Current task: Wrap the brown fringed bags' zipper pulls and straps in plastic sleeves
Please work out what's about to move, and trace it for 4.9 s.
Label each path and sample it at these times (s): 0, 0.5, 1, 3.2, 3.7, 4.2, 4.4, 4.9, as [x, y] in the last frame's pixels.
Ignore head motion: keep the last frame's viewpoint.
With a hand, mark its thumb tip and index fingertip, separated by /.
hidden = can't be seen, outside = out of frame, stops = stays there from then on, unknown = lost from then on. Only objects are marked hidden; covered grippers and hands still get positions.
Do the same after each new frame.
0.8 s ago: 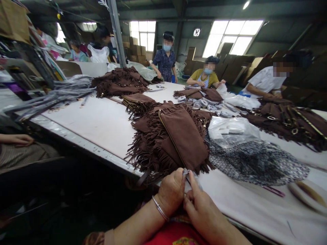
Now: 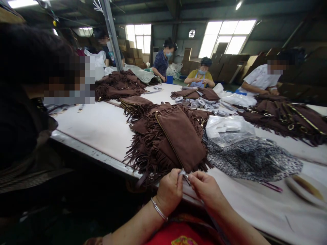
brown fringed bag with gold zipper: [178, 140] [178, 141] [179, 141] [232, 54] [208, 86] [208, 86] [208, 86] hidden
brown fringed bag with wrist strap: hidden hidden hidden [205, 132] [198, 131] [186, 141] [190, 144] [208, 132]
clear plastic sleeve: [214, 219] hidden hidden [275, 78] hidden hidden hidden hidden
left hand: [180, 177]/[182, 174] [183, 174]/[181, 179] [185, 176]/[183, 185] [262, 59]/[253, 63] [199, 144]/[201, 140] [172, 139]/[170, 140] [179, 134]/[178, 137] [199, 107]/[196, 111]
right hand: [188, 175]/[192, 183] [183, 180]/[183, 186] [182, 178]/[185, 187] unknown

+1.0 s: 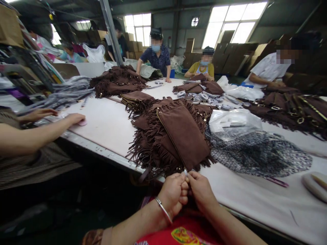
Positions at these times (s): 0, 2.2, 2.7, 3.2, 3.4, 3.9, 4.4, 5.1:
brown fringed bag with gold zipper: [181, 136] [240, 40] [212, 77] [212, 77] [212, 77] hidden hidden hidden
brown fringed bag with wrist strap: hidden [208, 127] [201, 126] [189, 136] [193, 140] [212, 126] [188, 117] [192, 117]
left hand: [187, 171]/[185, 180] [275, 43]/[264, 49] [202, 139]/[204, 135] [174, 134]/[172, 136] [182, 129]/[180, 132] [202, 100]/[199, 105] [189, 149]/[188, 152] [205, 164]/[203, 165]

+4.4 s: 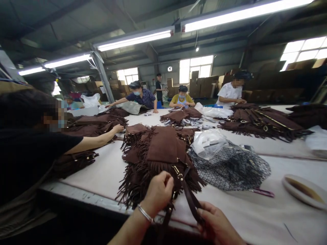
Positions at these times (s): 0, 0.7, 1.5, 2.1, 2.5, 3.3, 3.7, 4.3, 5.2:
clear plastic sleeve: hidden hidden hidden hidden [207, 194] [197, 216] [202, 225] [203, 230] [204, 234]
left hand: [172, 176]/[173, 179] [189, 188]/[190, 191] [183, 186]/[185, 193] [184, 187]/[186, 194] [187, 189]/[187, 196] [183, 192]/[186, 200] [181, 194]/[181, 194] [190, 196]/[189, 193] [194, 206]/[196, 202]
right hand: [195, 210]/[193, 208] [194, 217]/[194, 220] [225, 163]/[221, 160] [224, 162]/[223, 164] [215, 188]/[224, 202] [192, 197]/[198, 209] [195, 208]/[199, 217] [197, 214]/[202, 224] [200, 224]/[201, 233]

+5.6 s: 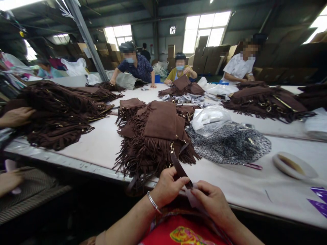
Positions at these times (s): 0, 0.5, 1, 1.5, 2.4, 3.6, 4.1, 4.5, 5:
brown fringed bag with wrist strap: [162, 123] [162, 123] [163, 126] [163, 128] [162, 127] [160, 131] stops
clear plastic sleeve: [195, 200] [196, 200] [205, 208] [196, 201] [196, 182] [189, 181] [175, 172] [171, 175] [173, 176]
left hand: [188, 179]/[191, 175] [177, 156]/[181, 162] [179, 145]/[180, 149] [181, 150]/[179, 154] [180, 149]/[179, 154] [176, 155]/[178, 163] [168, 155]/[171, 159] [168, 155]/[168, 156] [178, 168]/[177, 173]
right hand: [192, 190]/[193, 195] [191, 187]/[192, 194] [206, 203]/[206, 210] [192, 175]/[195, 186] [192, 167]/[193, 177] [180, 161]/[178, 168] [172, 157]/[169, 150] [172, 151]/[172, 155] [178, 153]/[177, 154]

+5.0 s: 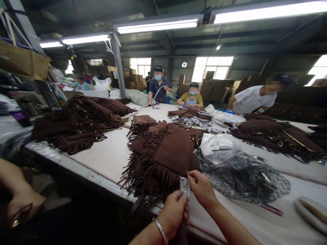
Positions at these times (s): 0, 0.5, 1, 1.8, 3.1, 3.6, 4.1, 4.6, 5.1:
brown fringed bag with wrist strap: [175, 150] [174, 151] [175, 150] [175, 155] hidden hidden [178, 154] [177, 156] [176, 158]
clear plastic sleeve: [183, 203] [184, 207] [184, 208] [176, 221] hidden hidden [182, 199] [182, 208] [181, 207]
left hand: [189, 194]/[187, 200] [187, 192]/[189, 197] [189, 198]/[188, 204] [175, 201]/[183, 213] unknown
right hand: [189, 176]/[187, 177] [188, 179]/[190, 189] [187, 174]/[186, 182] [184, 206]/[183, 211] unknown

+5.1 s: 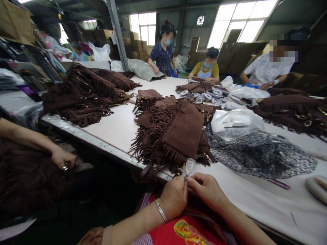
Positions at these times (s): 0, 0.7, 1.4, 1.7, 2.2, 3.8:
brown fringed bag with wrist strap: [184, 132] [184, 133] [186, 132] [186, 132] [186, 134] [188, 139]
clear plastic sleeve: [187, 176] [187, 175] [188, 181] [185, 186] [189, 185] [182, 182]
left hand: [185, 182]/[187, 187] [184, 184]/[184, 189] [189, 179]/[189, 188] [187, 179]/[189, 187] [191, 179]/[193, 189] [219, 171]/[221, 179]
right hand: [188, 179]/[190, 188] [187, 178]/[192, 189] [191, 181]/[189, 186] [190, 179]/[189, 184] [192, 176]/[189, 174] [216, 181]/[212, 181]

